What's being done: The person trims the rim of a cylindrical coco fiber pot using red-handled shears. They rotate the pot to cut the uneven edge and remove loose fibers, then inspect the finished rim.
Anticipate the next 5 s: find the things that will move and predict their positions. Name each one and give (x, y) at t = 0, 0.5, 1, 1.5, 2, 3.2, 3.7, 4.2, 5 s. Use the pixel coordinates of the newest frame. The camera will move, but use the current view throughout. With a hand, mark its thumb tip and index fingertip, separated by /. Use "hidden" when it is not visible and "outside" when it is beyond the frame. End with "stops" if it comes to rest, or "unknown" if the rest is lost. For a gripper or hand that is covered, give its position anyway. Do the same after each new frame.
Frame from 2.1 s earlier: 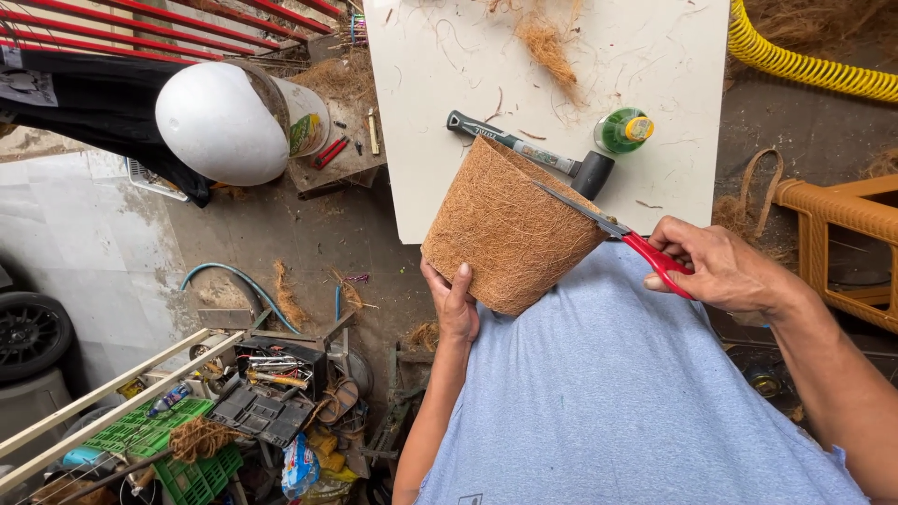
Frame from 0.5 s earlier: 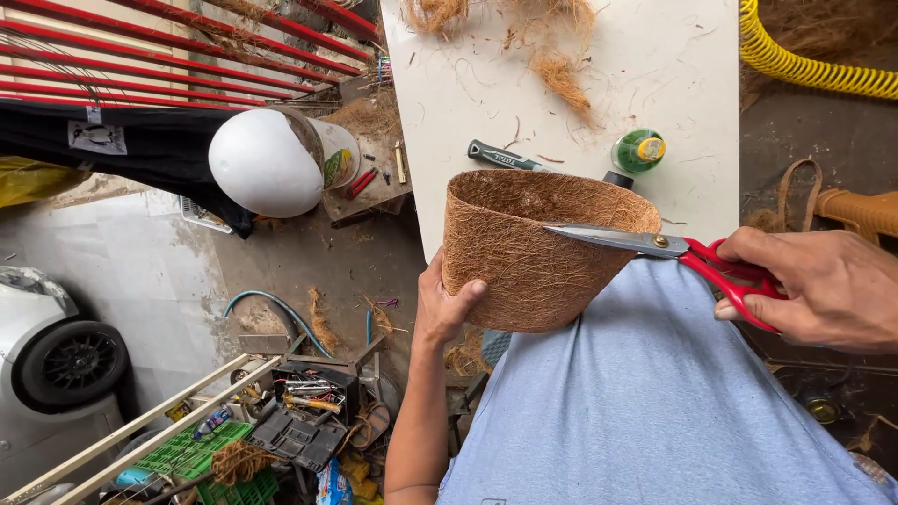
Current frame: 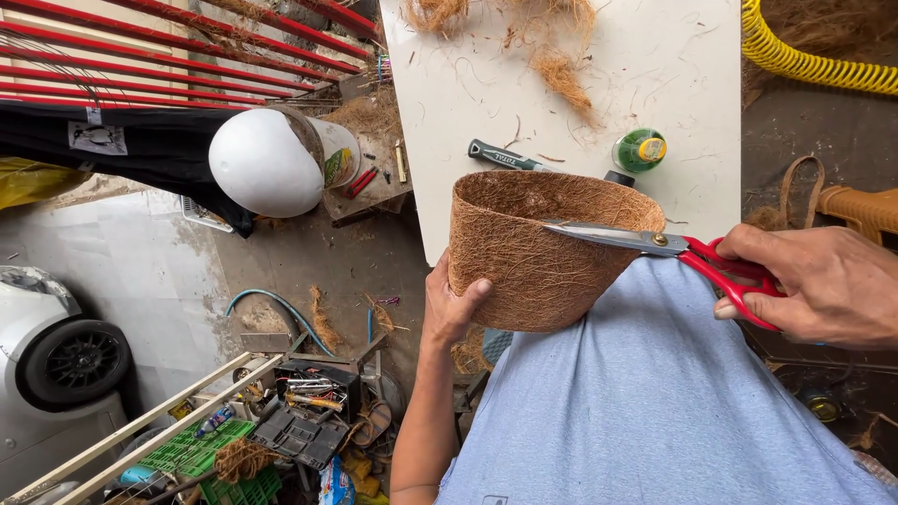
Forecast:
brown coco fiber pot: (549, 250) (551, 248) (556, 244) (554, 229) (563, 222) (596, 240) (599, 236) (602, 230) (608, 221)
red-handled shears: (673, 245) (679, 246) (683, 242) (696, 234) (717, 244) (752, 233) (754, 227) (757, 221) (761, 210)
left hand: (488, 281)/(478, 242) (489, 281)/(481, 239) (493, 276)/(484, 235) (500, 271)/(487, 242) (516, 274)/(496, 253) (531, 277)/(522, 250) (536, 277)/(526, 251) (541, 273)/(527, 237) (544, 262)/(531, 232)
right hand: (721, 312)/(727, 262) (729, 312)/(731, 259) (733, 304)/(735, 256) (759, 300)/(751, 255) (774, 321)/(773, 261) (829, 297)/(814, 249) (831, 290)/(821, 250) (822, 294)/(818, 237) (830, 278)/(829, 229)

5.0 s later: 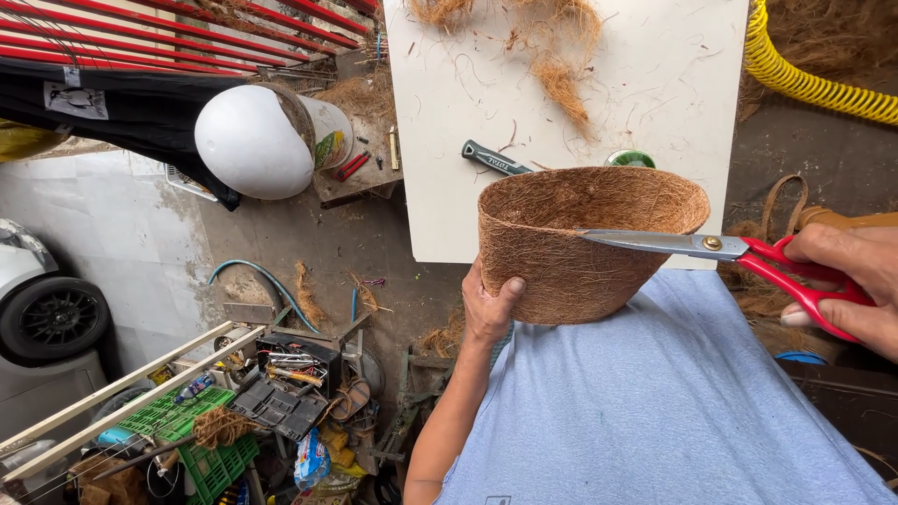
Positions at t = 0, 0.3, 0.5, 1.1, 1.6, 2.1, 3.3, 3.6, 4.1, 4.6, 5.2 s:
brown coco fiber pot: (584, 244) (583, 244) (584, 245) (584, 248) (586, 248) (587, 244) (592, 244) (592, 245) (593, 246) (593, 246) (514, 232)
red-handled shears: (728, 247) (728, 249) (729, 247) (727, 245) (727, 242) (721, 235) (734, 235) (734, 236) (737, 237) (738, 237) (692, 172)
left hand: (518, 280)/(510, 245) (519, 280)/(511, 247) (520, 280)/(511, 245) (521, 285)/(511, 250) (522, 286)/(510, 249) (522, 281)/(513, 250) (528, 281)/(519, 246) (528, 282)/(519, 248) (529, 284)/(518, 247) (530, 284)/(520, 250) (464, 276)/(460, 241)
right hand: (782, 319)/(788, 273) (791, 311)/(795, 279) (786, 315)/(796, 277) (787, 314)/(792, 272) (789, 308)/(795, 271) (790, 294)/(779, 266) (799, 300)/(801, 263) (790, 306)/(799, 259) (798, 308)/(802, 260) (797, 304)/(808, 267) (710, 252)/(715, 213)

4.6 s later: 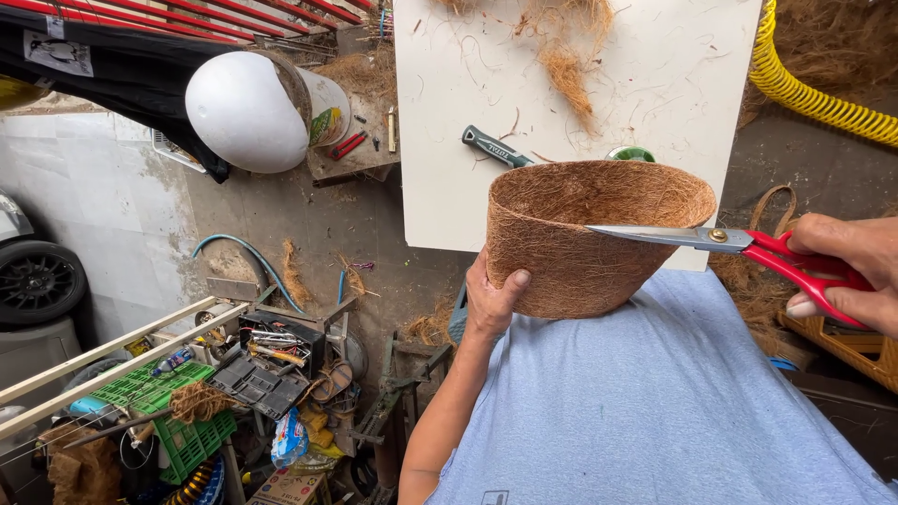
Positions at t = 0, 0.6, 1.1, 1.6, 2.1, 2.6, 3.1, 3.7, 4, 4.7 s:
brown coco fiber pot: (592, 238) (513, 220) (402, 228) (436, 219) (428, 230) (439, 228) (439, 227) (342, 210) (293, 201) (284, 164)
red-handled shears: (734, 240) (694, 172) (560, 216) (537, 223) (528, 210) (521, 221) (465, 235) stops
left hand: (526, 272)/(517, 238) (460, 261)/(457, 226) (406, 264)/(389, 254) (470, 259)/(417, 253) (473, 270)/(413, 261) (477, 271)/(415, 266) (422, 281)/(436, 269) (291, 256)/(292, 223) (253, 254)/(276, 218) (291, 230)/(267, 185)
right hand: (786, 308)/(800, 273) (706, 252)/(714, 213) (562, 254)/(577, 241) (537, 244)/(544, 224) (544, 243)/(547, 225) (542, 249)/(544, 225) (440, 227)/(443, 189) (354, 176)/(340, 170) (301, 99)/(317, 102) (318, 186)/(324, 140)

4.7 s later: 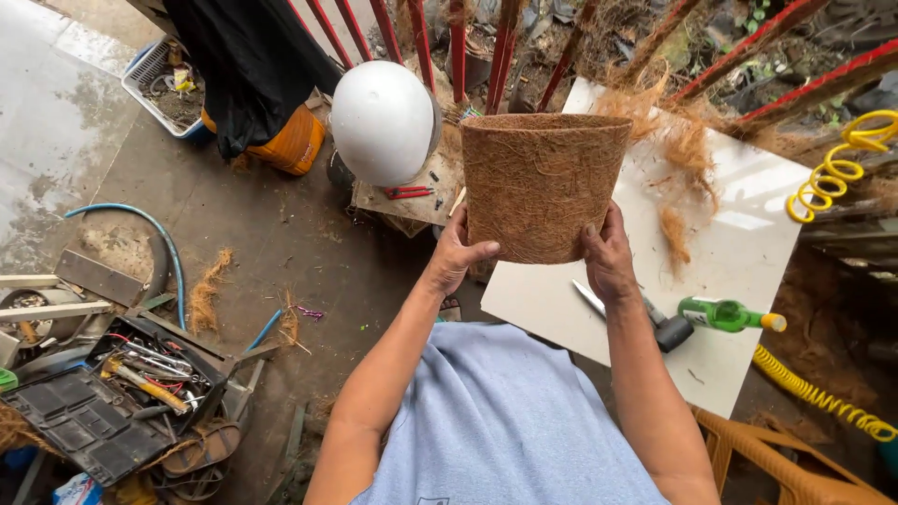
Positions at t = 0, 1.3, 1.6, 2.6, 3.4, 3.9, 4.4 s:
brown coco fiber pot: (543, 188) (529, 192) (534, 201) (552, 212) (559, 262) (568, 273) (556, 260)
left hand: (502, 246)/(486, 196) (466, 209)/(461, 203) (484, 196)/(500, 195) (518, 267)/(503, 194) (523, 287)/(522, 234) (531, 286)/(529, 241) (530, 280)/(517, 237)
right hand: (586, 221)/(594, 188) (595, 217)/(582, 195) (615, 218)/(595, 199) (595, 257)/(607, 207) (587, 290)/(588, 272) (596, 315)/(604, 284) (601, 281)/(607, 269)

